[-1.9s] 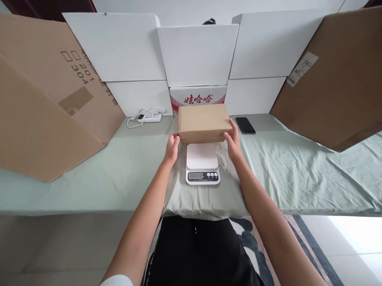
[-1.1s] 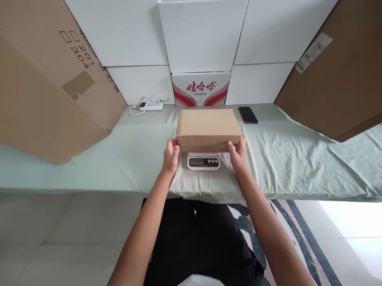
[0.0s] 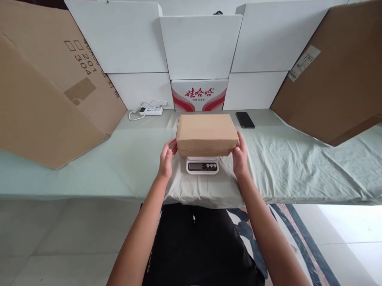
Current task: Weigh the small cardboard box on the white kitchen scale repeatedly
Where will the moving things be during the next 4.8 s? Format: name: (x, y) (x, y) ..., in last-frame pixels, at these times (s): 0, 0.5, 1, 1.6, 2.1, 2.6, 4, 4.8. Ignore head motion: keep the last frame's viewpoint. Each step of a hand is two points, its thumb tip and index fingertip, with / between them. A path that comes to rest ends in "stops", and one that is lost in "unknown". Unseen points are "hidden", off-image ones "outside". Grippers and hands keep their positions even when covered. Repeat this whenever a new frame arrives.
small brown cardboard box: (207, 135) (202, 110) (201, 121) (201, 121) (200, 113) (205, 135) (205, 135) (203, 119)
left hand: (168, 148)/(175, 140) (171, 121)/(175, 117) (178, 124)/(180, 124) (178, 124)/(179, 123) (175, 124)/(178, 120) (175, 152)/(178, 142) (173, 151)/(176, 139) (180, 123)/(181, 125)
right hand: (235, 146)/(236, 132) (222, 122)/(232, 103) (214, 124)/(221, 114) (214, 125)/(222, 115) (214, 125)/(226, 110) (222, 150)/(236, 131) (226, 146)/(236, 129) (215, 125)/(225, 112)

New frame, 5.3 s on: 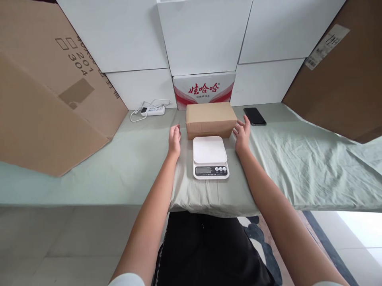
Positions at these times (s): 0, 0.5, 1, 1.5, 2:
small brown cardboard box: (211, 120) (211, 120) (211, 120) (210, 120) (217, 127)
left hand: (176, 124)/(180, 125) (173, 124)/(180, 126) (179, 125)/(186, 125) (185, 127)/(188, 124) (181, 154)/(183, 137)
right hand: (235, 124)/(243, 115) (233, 126)/(235, 118) (230, 128)/(230, 120) (224, 128)/(230, 115) (238, 150)/(255, 122)

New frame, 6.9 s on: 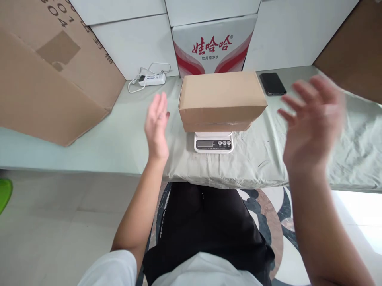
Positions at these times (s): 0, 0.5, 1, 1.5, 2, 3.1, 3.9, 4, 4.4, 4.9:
small brown cardboard box: (221, 102) (228, 58) (215, 84) (216, 84) (216, 84) (222, 81) (220, 101) stops
left hand: (161, 110)/(159, 92) (182, 78)/(190, 72) (187, 86)/(191, 85) (180, 87)/(182, 84) (184, 86)/(188, 86) (181, 100)/(184, 93) (176, 117)/(180, 110) (176, 116)/(180, 110) (173, 114)/(179, 109) (172, 114)/(179, 108)
right hand: (293, 110)/(292, 85) (246, 81)/(270, 38) (229, 91)/(243, 71) (236, 89)/(251, 73) (236, 91)/(244, 77) (239, 104)/(265, 65) (245, 118)/(258, 92) (246, 117)/(258, 92) (253, 117)/(267, 89) (249, 116)/(261, 89)

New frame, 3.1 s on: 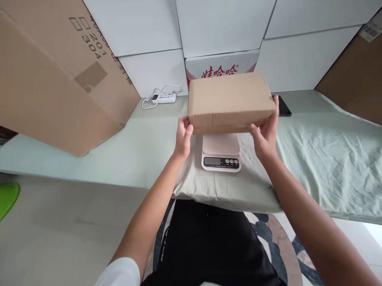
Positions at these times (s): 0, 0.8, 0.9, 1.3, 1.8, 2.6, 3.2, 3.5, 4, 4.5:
small brown cardboard box: (230, 104) (228, 122) (228, 122) (228, 123) (229, 122) (228, 120) (223, 106) stops
left hand: (192, 120)/(194, 113) (186, 135)/(189, 128) (186, 135)/(189, 128) (183, 133)/(188, 127) (182, 133)/(188, 126) (187, 130)/(195, 123) (190, 108)/(193, 105) (189, 109)/(189, 104) (188, 110)/(190, 105) (192, 110)/(197, 107)
right hand: (247, 125)/(271, 92) (254, 139)/(265, 115) (254, 139)/(264, 115) (261, 138)/(273, 113) (258, 137)/(268, 113) (253, 137)/(266, 109) (236, 122)/(258, 104) (229, 162)/(246, 133) (235, 146)/(253, 130) (237, 116)/(245, 98)

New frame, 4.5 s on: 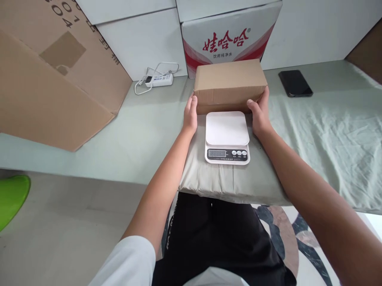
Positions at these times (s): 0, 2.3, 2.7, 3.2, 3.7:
small brown cardboard box: (229, 87) (242, 110) stops
left hand: (192, 94)/(198, 90) (195, 139)/(200, 116) (181, 136)/(184, 115) stops
right hand: (246, 101)/(258, 76) (270, 136)/(300, 99) (291, 143)/(325, 103) (288, 139)/(306, 107) (287, 136)/(299, 109)

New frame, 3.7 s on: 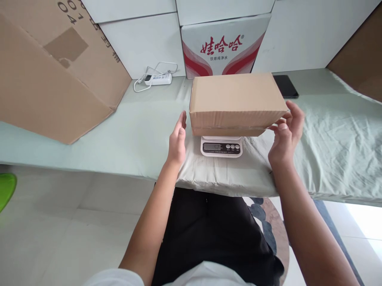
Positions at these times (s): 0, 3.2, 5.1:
small brown cardboard box: (236, 105) (228, 83) (233, 105)
left hand: (181, 127)/(185, 110) (192, 91)/(195, 85) (181, 125)/(181, 109)
right hand: (275, 128)/(285, 104) (241, 95)/(260, 75) (276, 121)/(292, 97)

